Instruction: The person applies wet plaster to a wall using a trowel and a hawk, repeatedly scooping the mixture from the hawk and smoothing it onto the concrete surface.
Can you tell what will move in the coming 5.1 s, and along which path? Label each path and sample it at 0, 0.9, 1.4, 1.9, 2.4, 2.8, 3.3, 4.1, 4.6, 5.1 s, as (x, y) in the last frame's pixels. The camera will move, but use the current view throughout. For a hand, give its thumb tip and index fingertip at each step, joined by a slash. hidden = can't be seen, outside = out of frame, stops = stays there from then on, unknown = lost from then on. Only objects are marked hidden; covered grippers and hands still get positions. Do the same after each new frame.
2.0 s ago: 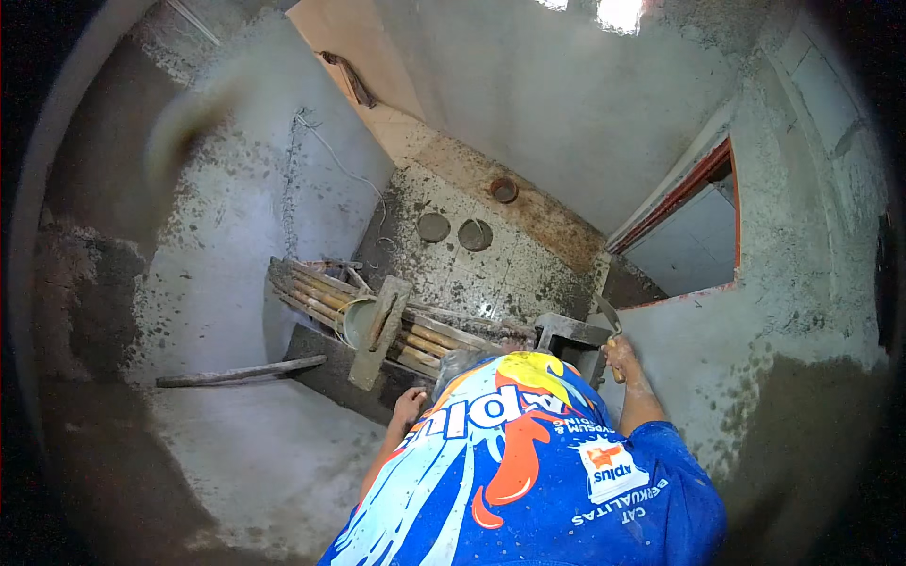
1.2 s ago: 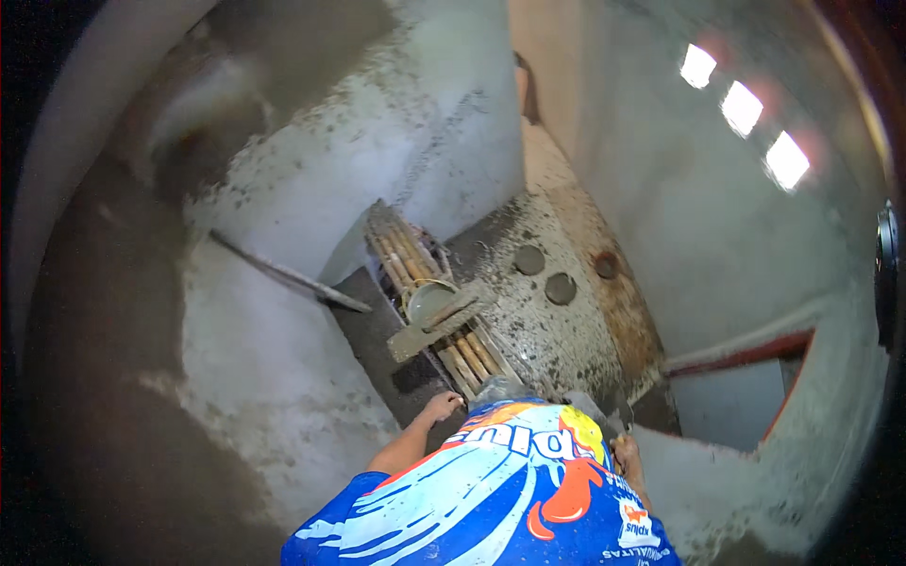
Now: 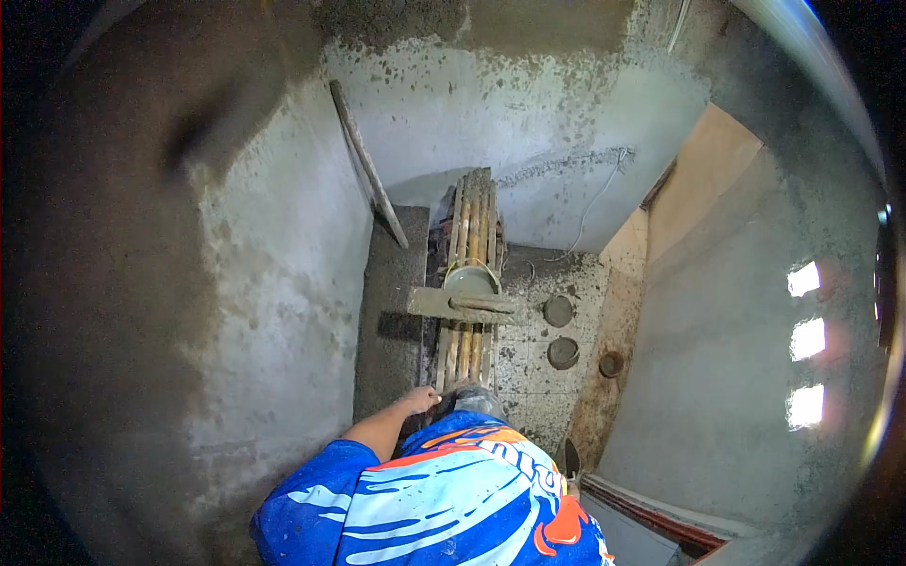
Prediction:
pointed steel trowel with wooden handle: (571, 461) (565, 462) (564, 445) (561, 444) (561, 453) (558, 461) (554, 467) (552, 473) (551, 471) (535, 428)
right hand: (555, 476)/(559, 476) (553, 457)/(556, 459) (549, 412)/(551, 416) (551, 412)/(552, 418) (552, 446)/(551, 454) (545, 482)/(542, 489) (542, 486)/(546, 488) (538, 492)/(545, 492) (534, 494)/(541, 493) (523, 453)/(532, 453)

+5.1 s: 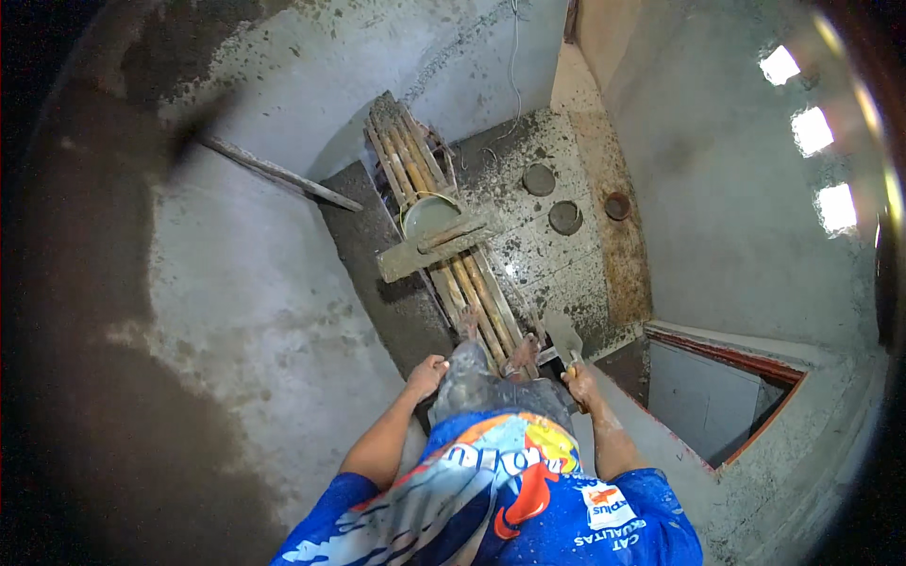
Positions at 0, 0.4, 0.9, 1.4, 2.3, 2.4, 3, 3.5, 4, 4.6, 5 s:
pointed steel trowel with wooden handle: (565, 340) (523, 268) (442, 302) (455, 278) (442, 281) (437, 284) (478, 269) (421, 285) (399, 301) (393, 294) (483, 259)
left hand: (447, 364)/(441, 358) (471, 378)/(463, 370) (475, 395)/(463, 379) (476, 387)/(464, 370) (476, 379)/(463, 364) stops
right hand: (564, 373)/(574, 366) (525, 290)/(530, 292) (454, 312)/(458, 313) (451, 301)/(457, 298) (448, 300)/(453, 298) (445, 303)/(450, 300) (472, 276)/(468, 280) (414, 304)/(416, 305) (417, 314)/(421, 310) (408, 315)/(413, 310) (476, 288)/(478, 289)

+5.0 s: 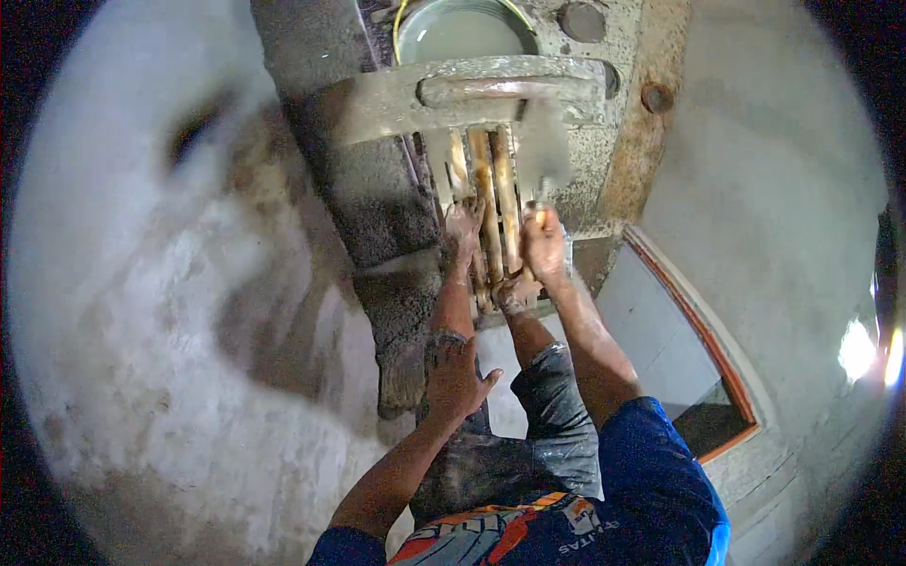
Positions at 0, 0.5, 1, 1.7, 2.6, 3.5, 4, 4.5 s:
pointed steel trowel with wooden handle: (542, 158) (522, 144) (506, 132) (461, 201) (464, 136) (521, 159) (605, 139) (616, 110)
right hand: (515, 212)/(517, 209) (494, 196)/(492, 198) (492, 180)/(495, 178) (489, 235)/(488, 223) (466, 178)/(465, 183) (557, 198)/(552, 198) (614, 171)/(610, 183) (600, 152)/(610, 145)

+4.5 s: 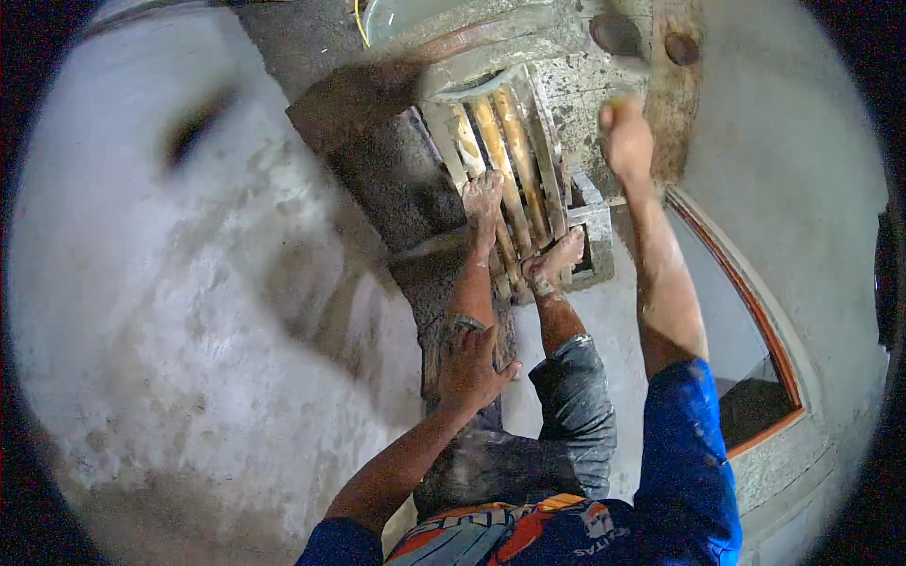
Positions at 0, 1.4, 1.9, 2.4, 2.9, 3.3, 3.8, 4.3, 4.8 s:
pointed steel trowel with wooden handle: (620, 59) (585, 57) (607, 48) (610, 60) (619, 53) (569, 62) (555, 156) (581, 213) (650, 339)
long wooden plastering float (hawk): (439, 68) (439, 68) (439, 68) (439, 68) (439, 68) (439, 68) (439, 68) (465, 78) (448, 105)
left hand: (515, 366)/(491, 326) (515, 366)/(491, 327) (516, 365)/(493, 325) (517, 365)/(494, 326) (518, 366)/(495, 325) (517, 365)/(495, 323) (513, 363)/(488, 325) (500, 303)/(478, 279) (429, 93)/(429, 93)
right hand: (609, 110)/(621, 100) (587, 102)/(601, 99) (571, 109)/(586, 105) (569, 118)/(582, 106) (577, 113)/(589, 108) (573, 131)/(587, 124) (544, 213)/(553, 200) (566, 278)/(570, 272) (621, 371)/(625, 365)

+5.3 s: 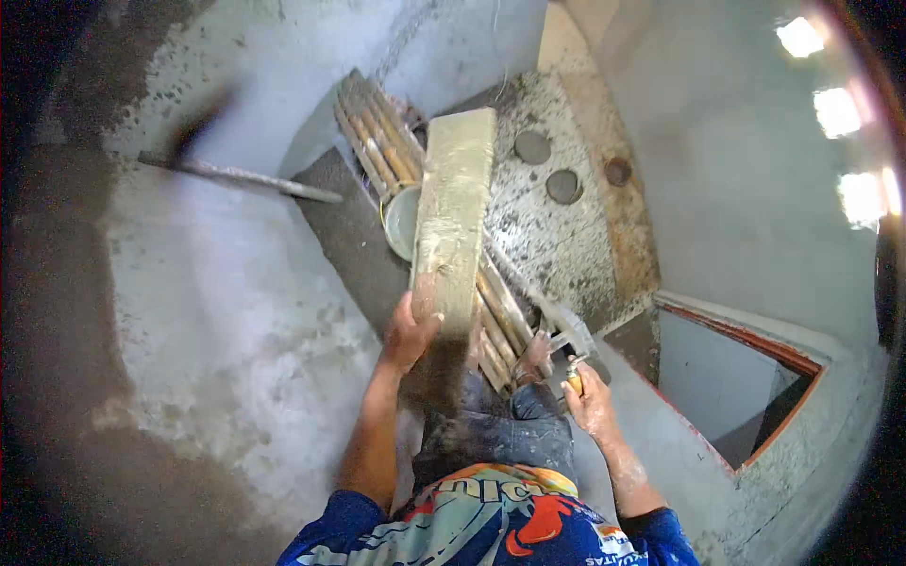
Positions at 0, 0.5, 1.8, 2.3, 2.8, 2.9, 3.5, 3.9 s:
pointed steel trowel with wooden handle: (569, 337) (630, 285) (640, 351) (684, 414) (736, 382) (719, 445) (720, 440) (682, 373)
long wooden plastering float (hawk): (450, 255) (497, 254) (489, 257) (534, 264) (542, 280) (543, 278) (541, 277) (556, 295)
left hand: (437, 316)/(425, 295) (468, 366)/(454, 309) (450, 371)/(464, 355) (489, 376)/(495, 363) (501, 373)/(511, 361) (502, 378)/(510, 369) (502, 378)/(506, 372) (516, 383)/(520, 380)
right hand: (570, 386)/(577, 365) (675, 346)/(681, 326) (668, 436)/(689, 415) (699, 432)/(716, 424) (698, 454)/(721, 441) (692, 449)/(711, 442) (683, 455)/(703, 449) (676, 448)/(696, 441)

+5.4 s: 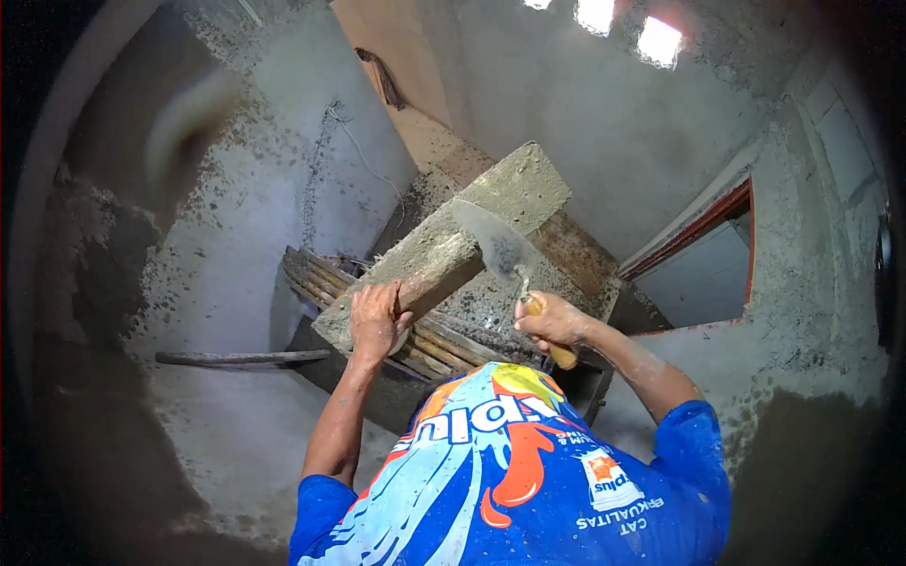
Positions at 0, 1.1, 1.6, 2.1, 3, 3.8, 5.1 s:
pointed steel trowel with wooden handle: (503, 252) (493, 243) (508, 226) (517, 195) (489, 190) (470, 183) (445, 201)
long wooden plastering float (hawk): (442, 252) (446, 256) (449, 266) (453, 272) (413, 200) (394, 188) (384, 214)
left hand: (406, 318)/(398, 284) (414, 326)/(402, 297) (428, 313)/(412, 288) (431, 307)/(420, 292) (423, 265)/(423, 259) (419, 269)/(406, 258) (413, 289)/(388, 273)
right hand: (520, 318)/(525, 312) (518, 294)/(529, 285) (521, 287)/(529, 282) (488, 296)/(499, 283) (449, 266)/(451, 267) (420, 286)/(426, 289) (445, 291)/(447, 286)

